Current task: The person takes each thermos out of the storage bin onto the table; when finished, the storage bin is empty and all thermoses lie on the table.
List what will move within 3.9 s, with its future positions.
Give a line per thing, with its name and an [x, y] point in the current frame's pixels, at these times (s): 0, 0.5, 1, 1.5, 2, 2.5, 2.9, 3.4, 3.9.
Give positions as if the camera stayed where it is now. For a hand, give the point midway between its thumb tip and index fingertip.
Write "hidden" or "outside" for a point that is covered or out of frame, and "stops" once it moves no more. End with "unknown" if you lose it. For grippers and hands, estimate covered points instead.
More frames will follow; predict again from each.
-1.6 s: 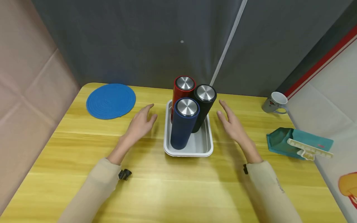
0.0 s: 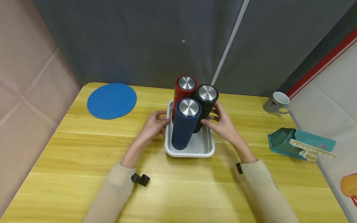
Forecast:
black thermos: [205, 109] [205, 109] [205, 109] [205, 109] [205, 109] [207, 106] [208, 102] [213, 98] [220, 92]
right hand: [206, 111] [204, 109] [204, 109] [204, 109] [204, 109] [206, 107] [208, 103] [212, 99] [220, 93]

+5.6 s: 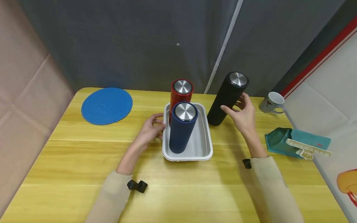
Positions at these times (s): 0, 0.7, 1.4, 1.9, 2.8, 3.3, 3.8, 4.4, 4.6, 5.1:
right hand: [229, 99] [223, 102] [223, 102] [223, 103] [230, 110] [211, 123] [188, 129] [184, 128] stops

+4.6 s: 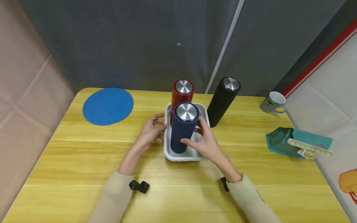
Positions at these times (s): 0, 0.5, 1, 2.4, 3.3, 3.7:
navy blue thermos: [183, 128] [183, 128] [184, 127] [197, 115] [221, 102] [231, 100]
right hand: [186, 128] [185, 129] [186, 127] [200, 116] [226, 101] [236, 99]

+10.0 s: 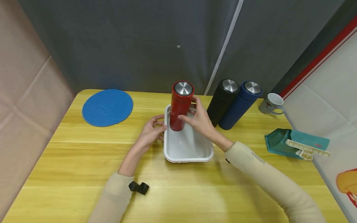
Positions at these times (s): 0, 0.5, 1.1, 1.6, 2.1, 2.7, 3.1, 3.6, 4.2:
red thermos: [180, 107] [180, 106] [180, 107] [182, 108] [184, 110] [191, 110] [201, 108] [212, 105] [229, 104]
right hand: [183, 106] [182, 105] [182, 107] [184, 107] [186, 109] [193, 109] [203, 108] [215, 105] [233, 104]

